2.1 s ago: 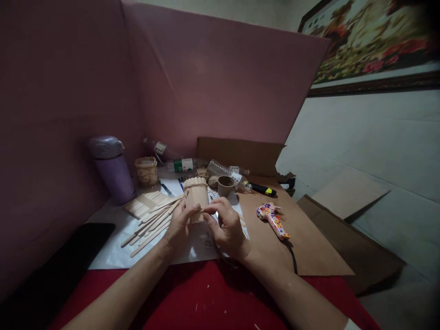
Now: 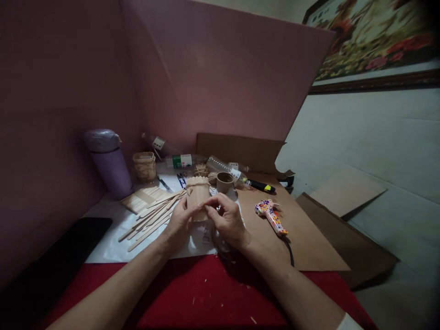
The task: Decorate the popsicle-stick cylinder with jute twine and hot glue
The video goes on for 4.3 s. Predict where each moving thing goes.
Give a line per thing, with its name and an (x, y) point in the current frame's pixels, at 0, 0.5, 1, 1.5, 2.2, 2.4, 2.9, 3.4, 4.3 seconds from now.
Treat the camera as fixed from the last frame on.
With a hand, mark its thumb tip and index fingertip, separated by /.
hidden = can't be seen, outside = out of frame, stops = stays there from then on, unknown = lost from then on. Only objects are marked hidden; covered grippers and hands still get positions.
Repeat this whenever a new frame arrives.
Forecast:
popsicle-stick cylinder with twine: (199, 197) (187, 191) (174, 184) (179, 186) (192, 192) (195, 194) (201, 196) stops
floral hot glue gun: (270, 215) (270, 215) (271, 209) (271, 208) (250, 207) (237, 214) (232, 213) (236, 212) (253, 208)
left hand: (205, 202)/(203, 194) (192, 192)/(193, 191) (178, 185)/(177, 182) (182, 187)/(182, 185) (194, 193)/(197, 192) (196, 196)/(201, 195) (201, 204)/(208, 196) (200, 200)/(208, 195) (199, 198)/(202, 196)
right hand: (207, 205)/(204, 208) (243, 170)/(241, 176) (264, 213)/(271, 212) (271, 209)/(267, 208) (244, 221)/(251, 231) (228, 228)/(240, 242) (225, 225)/(232, 244) (227, 223)/(236, 242) (247, 215)/(250, 224)

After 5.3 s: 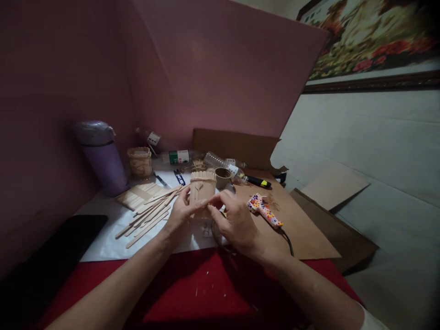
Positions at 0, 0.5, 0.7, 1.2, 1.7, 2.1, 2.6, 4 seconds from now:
popsicle-stick cylinder with twine: (202, 192) (192, 190) (196, 195) (204, 193) (202, 199) (197, 203) (200, 209) (199, 205)
gold-handled scissors: (221, 229) (221, 229) (221, 229) (221, 229) (221, 229) (221, 229) (221, 229) (218, 218)
wooden popsicle stick: hidden hidden hidden hidden hidden hidden (178, 179) (186, 190)
left hand: (209, 200)/(203, 185) (203, 193)/(193, 185) (203, 194)/(193, 188) (204, 191)/(195, 188) (161, 191)/(164, 191) (161, 194)/(164, 198) (178, 181)/(180, 186) (195, 182)/(196, 193)
right hand: (212, 205)/(210, 208) (232, 195)/(230, 198) (233, 200)/(228, 202) (202, 210)/(211, 189) (203, 203)/(213, 188) (195, 211)/(203, 198) (207, 209)/(207, 200) (230, 233)/(229, 230)

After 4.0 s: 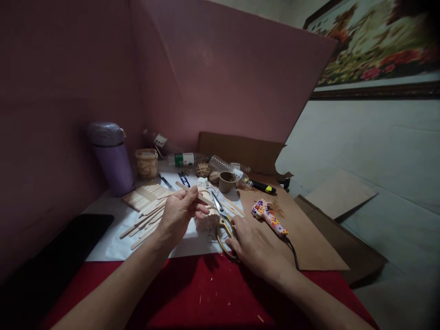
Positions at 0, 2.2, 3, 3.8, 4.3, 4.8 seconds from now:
gold-handled scissors: (224, 223) (238, 205) (235, 210) stops
wooden popsicle stick: (192, 193) (161, 181) (160, 189) hidden hidden hidden
left hand: (202, 186)/(202, 197) (163, 193)/(161, 196) (159, 202)/(158, 204) (174, 204)/(173, 207) (171, 201)/(169, 203) unknown
right hand: (235, 239)/(234, 236) (226, 217)/(231, 202) (225, 218)/(229, 205) (222, 221)/(228, 207) stops

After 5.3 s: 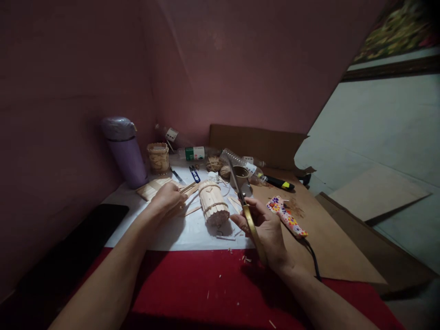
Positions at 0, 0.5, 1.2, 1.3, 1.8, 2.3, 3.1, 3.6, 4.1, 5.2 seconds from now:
gold-handled scissors: (245, 206) (246, 207) (274, 195) (273, 195) (267, 198) (265, 198) (267, 197) (289, 191) (285, 194) (275, 199)
wooden popsicle stick: hidden hidden hidden hidden (189, 176) (178, 178) (169, 148) (198, 165) (246, 196) (249, 223)
wooden popsicle stick: hidden hidden hidden hidden (197, 172) (187, 177) (171, 199) stops
left hand: (187, 198)/(183, 201) (164, 177)/(167, 182) (174, 187)/(174, 189) (174, 187)/(174, 190) (199, 183)/(188, 190) (188, 188)/(186, 189) (176, 163)/(169, 156) (194, 174)/(190, 173) (225, 210)/(227, 214) (253, 228)/(244, 236)
right hand: (231, 219)/(237, 203) (232, 218)/(239, 202) (257, 197)/(263, 190) (257, 197)/(262, 190) (250, 201)/(255, 194) (249, 201)/(253, 194) (250, 201)/(255, 193) (270, 193)/(276, 189) (271, 190)/(273, 187) (257, 198)/(262, 190)

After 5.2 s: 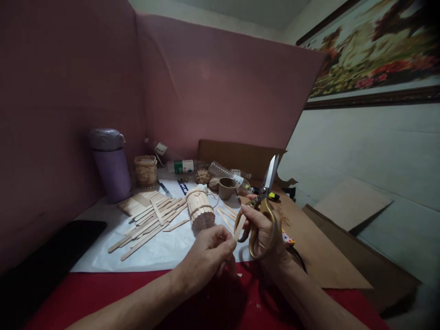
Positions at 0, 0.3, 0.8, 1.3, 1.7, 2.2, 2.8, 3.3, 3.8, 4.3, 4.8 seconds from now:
gold-handled scissors: (261, 205) (245, 210) (244, 211) (247, 211) (245, 212) (242, 214) (254, 209) (263, 206) (252, 209) (238, 213) (232, 221)
wooden popsicle stick: (238, 231) (226, 257) (220, 266) (219, 253) (218, 246) (207, 234) (221, 207) (220, 199) (219, 191) (217, 182) (210, 190)
left hand: (241, 235)/(233, 246) (240, 232)/(231, 243) (236, 227)/(228, 239) (234, 225)/(229, 236) (232, 220)/(226, 232) (218, 209)/(212, 218) (215, 206)/(218, 213) (224, 174)/(224, 179) (222, 173)/(224, 176) (222, 188)/(215, 193) (213, 195)/(207, 198)
right hand: (244, 205)/(248, 198) (230, 217)/(236, 206) (229, 218)/(233, 206) (232, 217)/(229, 207) (232, 214)/(230, 206) (241, 201)/(226, 210) (257, 195)/(244, 201) (266, 191)/(250, 199) unknown

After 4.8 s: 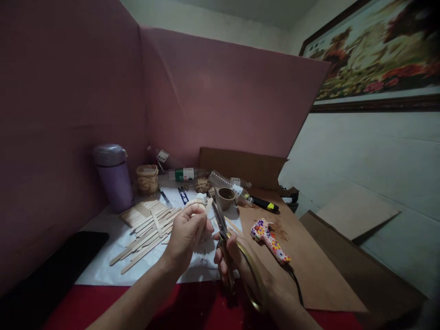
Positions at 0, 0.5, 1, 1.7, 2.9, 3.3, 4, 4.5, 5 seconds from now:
wooden popsicle stick: (208, 209) (210, 214) (211, 214) (212, 216) stops
left hand: (210, 214)/(204, 216) (213, 216)/(206, 222) (216, 215)/(208, 221) (215, 218)/(210, 225) (215, 213)/(211, 230) stops

